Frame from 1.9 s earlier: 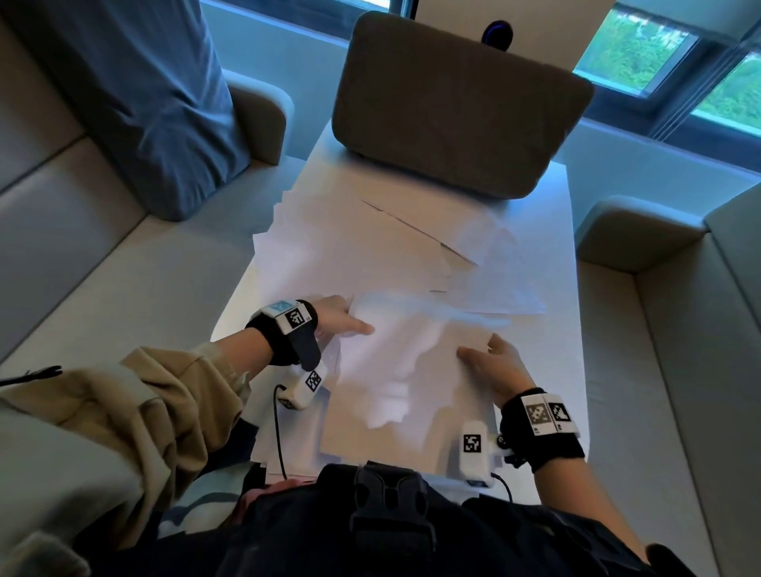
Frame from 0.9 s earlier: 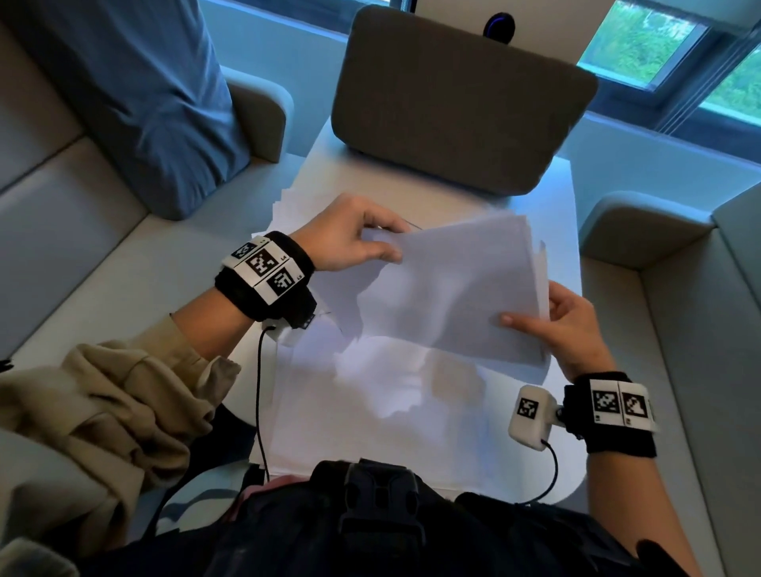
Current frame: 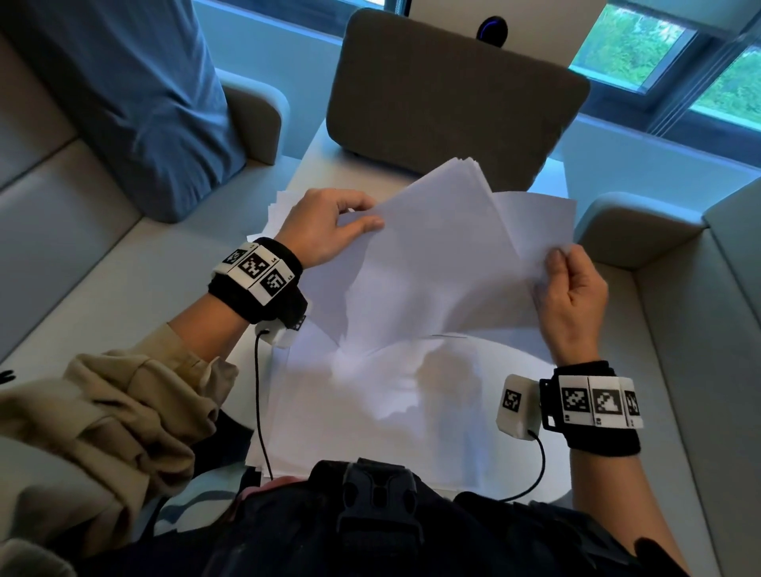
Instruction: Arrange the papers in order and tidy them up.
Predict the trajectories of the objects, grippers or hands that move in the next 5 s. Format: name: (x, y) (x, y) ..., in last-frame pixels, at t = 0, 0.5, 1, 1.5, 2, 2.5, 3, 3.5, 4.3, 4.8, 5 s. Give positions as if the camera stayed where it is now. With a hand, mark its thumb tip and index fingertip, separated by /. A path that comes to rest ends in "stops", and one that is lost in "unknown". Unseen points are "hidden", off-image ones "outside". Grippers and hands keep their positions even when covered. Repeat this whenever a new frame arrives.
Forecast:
bunch of white sheets: (434, 262) (422, 279) (418, 308) (424, 321) (400, 386) (386, 393) (374, 403) stops
blank white sheets: (347, 255) (347, 255) (347, 255) (347, 255) (347, 255) (347, 255) (347, 255) (347, 258) (351, 262) (351, 261) (367, 266)
left hand: (382, 219)/(380, 217) (382, 249)/(377, 229) (387, 228)/(407, 209) (399, 274)/(387, 266) (324, 321)/(318, 313) (308, 377)/(302, 343) (286, 312)/(260, 311) (297, 320)/(261, 314) (297, 318)/(261, 291) (299, 319)/(277, 306) (286, 300)/(297, 292)
right hand: (553, 255)/(541, 268) (533, 249)/(515, 243) (516, 266)/(499, 249) (490, 291)/(495, 304) (496, 379)/(489, 382) (483, 411)/(479, 399) (458, 406)/(478, 390) (446, 411)/(482, 386) stops

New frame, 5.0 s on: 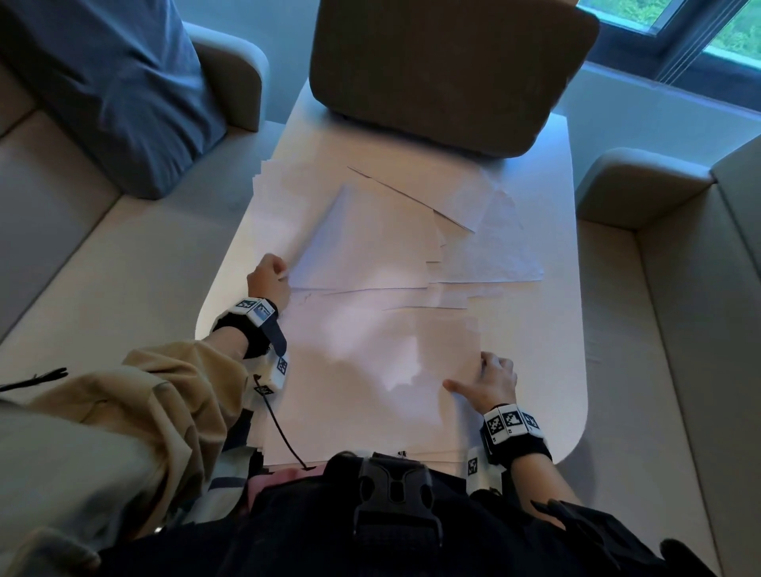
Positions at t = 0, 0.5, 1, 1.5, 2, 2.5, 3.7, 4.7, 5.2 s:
blank white sheets: (360, 240) (422, 246) (377, 359) (377, 384) (377, 384) (377, 384) (377, 384) hidden hidden
thin bunch of blank white sheets: hidden hidden (348, 235) (348, 235) (348, 235) (347, 231) (383, 254) (389, 317) (394, 363)
left hand: (277, 279)/(288, 270) (323, 255)/(335, 237) (302, 331)/(289, 291) (321, 359)/(314, 306) (323, 362)/(319, 311) (323, 362)/(319, 311) (259, 250)/(264, 275) (308, 314)/(292, 299) (318, 332)/(305, 305)
right hand: (447, 382)/(482, 356) (483, 283)/(482, 294) (453, 388)/(457, 372) (458, 305)/(464, 301) (405, 262)/(445, 244) (416, 226)/(429, 241) (465, 270)/(454, 267) (451, 313)/(452, 304) (468, 361)/(471, 342)

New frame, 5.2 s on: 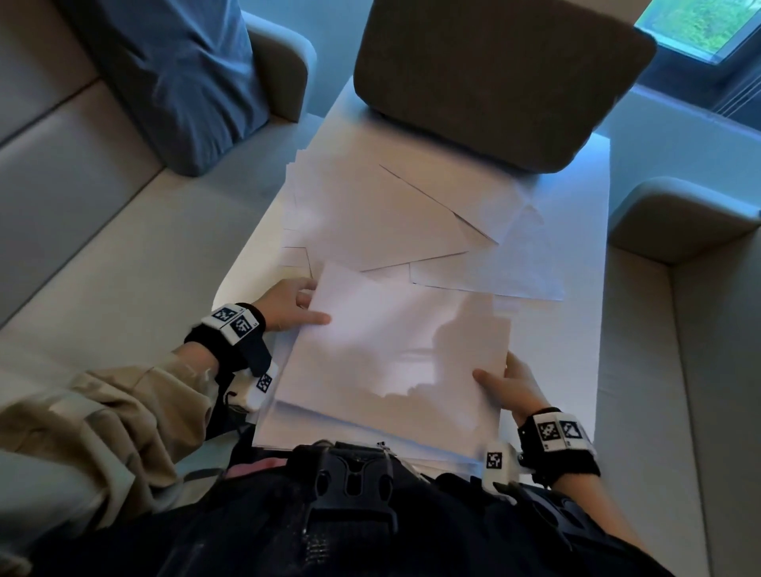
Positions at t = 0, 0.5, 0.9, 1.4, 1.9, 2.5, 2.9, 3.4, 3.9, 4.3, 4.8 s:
thin bunch of blank white sheets: (398, 360) (388, 369) (390, 371) (428, 374) (426, 381) stops
white sheets with printed table: (505, 264) (505, 264) (505, 264) (505, 264) (505, 264) (505, 264) (532, 246) (615, 214) (561, 189) (417, 175) (347, 176)
white sheet with curled corner: hidden hidden hidden hidden hidden hidden hidden hidden hidden (465, 191) (448, 206)
left hand: (329, 320)/(320, 294) (309, 342)/(276, 345) (311, 367)/(285, 356) (367, 363)/(353, 341) (400, 347)/(395, 298) (400, 349)/(392, 299) (400, 345)/(391, 299) (442, 293)/(439, 263) (520, 259)/(498, 205) (399, 172)/(391, 177) (343, 151)/(330, 144)
right hand: (474, 371)/(480, 353) (464, 391)/(484, 383) (456, 386)/(486, 382) (511, 378)/(531, 377) (523, 306)/(543, 292) (522, 289)/(563, 282) (571, 277)/(560, 268) (653, 236)/(639, 227) (562, 176)/(556, 177) (483, 184)/(480, 177) (432, 261)/(444, 241)

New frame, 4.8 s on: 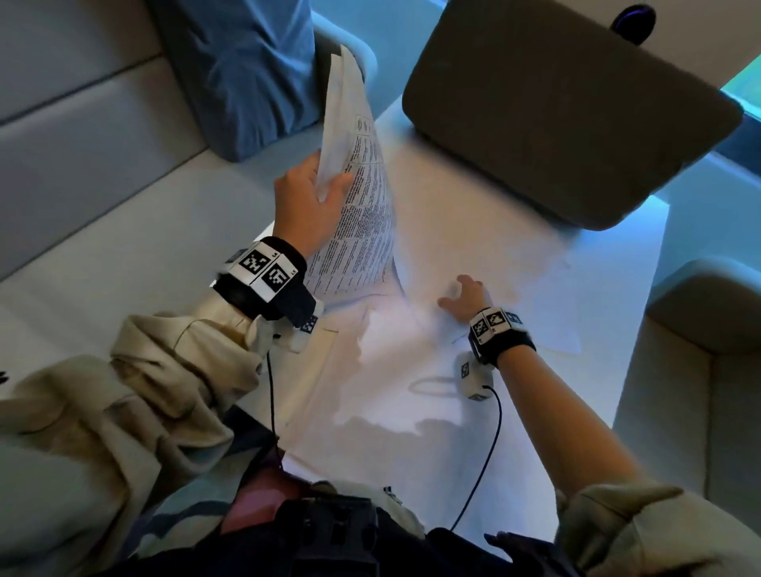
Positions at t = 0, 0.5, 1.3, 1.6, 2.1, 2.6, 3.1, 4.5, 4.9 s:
white sheets with printed table: (354, 196) (366, 177) (396, 156) (414, 189) (391, 159) (384, 162) (385, 163) (420, 149) (469, 188)
white sheet with curled corner: (470, 244) (470, 244) (462, 212) (461, 162) (420, 159) (407, 164) (407, 166) hidden hidden
few loose white sheets: (401, 249) (401, 249) (401, 249) (401, 249) (401, 249) (401, 249) (401, 249) (468, 232) (531, 219)
left hand: (355, 169)/(346, 159) (342, 174)/(336, 172) (365, 201)/(383, 165) (409, 253)/(408, 204) (362, 187)/(364, 169) (353, 180)/(353, 159) (353, 181)/(355, 156) (368, 199)/(410, 166) (459, 308)/(455, 221)
right hand: (440, 299)/(459, 280) (450, 307)/(515, 298) (489, 226)/(479, 226) (461, 189)/(442, 206) (469, 228)/(467, 239) (438, 289)/(493, 281) (444, 291)/(494, 281) (503, 253)/(534, 223) (552, 226)/(573, 209)

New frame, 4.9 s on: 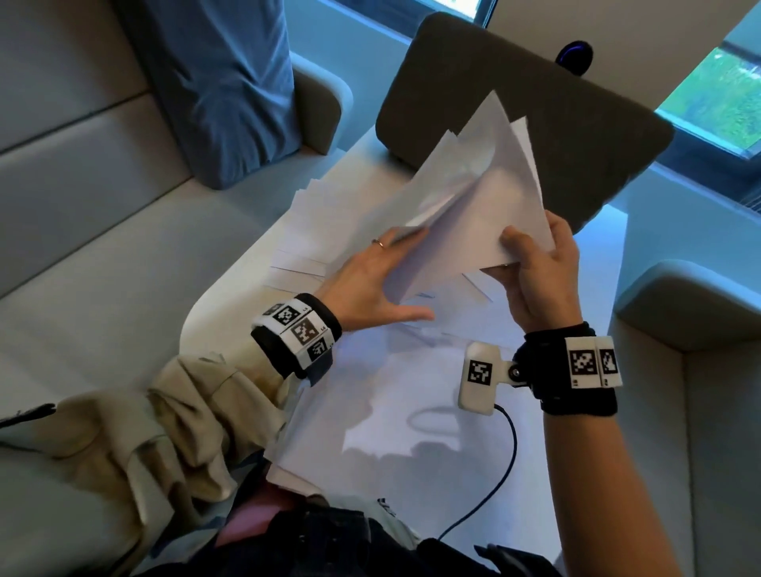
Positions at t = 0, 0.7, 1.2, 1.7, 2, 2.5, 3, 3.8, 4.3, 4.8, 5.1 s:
white sheets with printed table: (428, 196) (474, 268) (464, 285) (503, 326) (489, 340) (411, 443) (405, 438) stops
few loose white sheets: (482, 220) (477, 278) (450, 304) (492, 334) (476, 349) hidden hidden hidden hidden hidden hidden
plain white sheets: hidden hidden hidden hidden hidden (362, 241) (362, 241) (362, 241) (368, 236) (391, 246) (434, 283)
left hand: (429, 306)/(421, 228) (413, 263)/(445, 236) (436, 272)/(468, 237) (398, 282)/(377, 275) (375, 294)/(365, 285) (337, 384)/(329, 336) (355, 371)/(362, 350) (375, 278)/(377, 261) (382, 271)/(387, 262) (400, 244)/(399, 243) (442, 257)/(445, 259)
right hand: (505, 228)/(522, 213) (514, 262)/(541, 209) (506, 253)/(499, 246) (597, 293)/(600, 295) (590, 364)/(590, 365) (499, 460)/(510, 448) (467, 432)/(483, 407) (478, 425)/(506, 407) (478, 425)/(504, 406) (485, 412)/(509, 393) (484, 341)/(521, 313)

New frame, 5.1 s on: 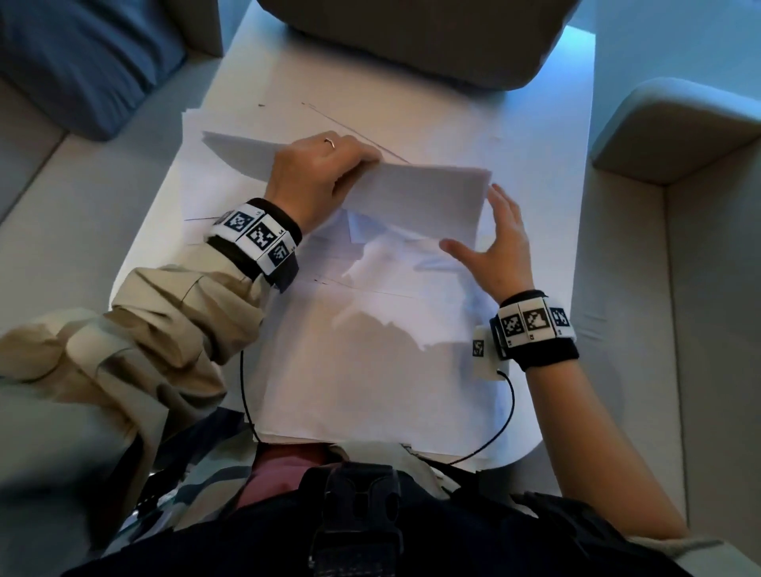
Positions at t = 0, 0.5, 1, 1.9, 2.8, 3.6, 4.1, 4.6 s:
plain white sheets: (363, 188) (434, 202) (397, 331) (381, 340) stops
blank white sheet: (473, 203) (473, 203) (473, 203) (473, 203) (378, 73) (266, 32) (263, 29) (219, 30)
left hand: (365, 151)/(371, 152) (340, 143)/(319, 125) (320, 195)/(319, 182) (388, 250)/(376, 215) (324, 69)/(324, 57) (228, 62)/(227, 53) (223, 59)/(219, 50) (191, 72)/(185, 65)
right hand: (445, 240)/(481, 194) (532, 211)/(526, 236) (482, 336)/(480, 337) (495, 224)/(534, 223) (485, 65)/(476, 81) (420, 161)/(435, 150) (396, 156)/(408, 133) (407, 168)/(419, 138)

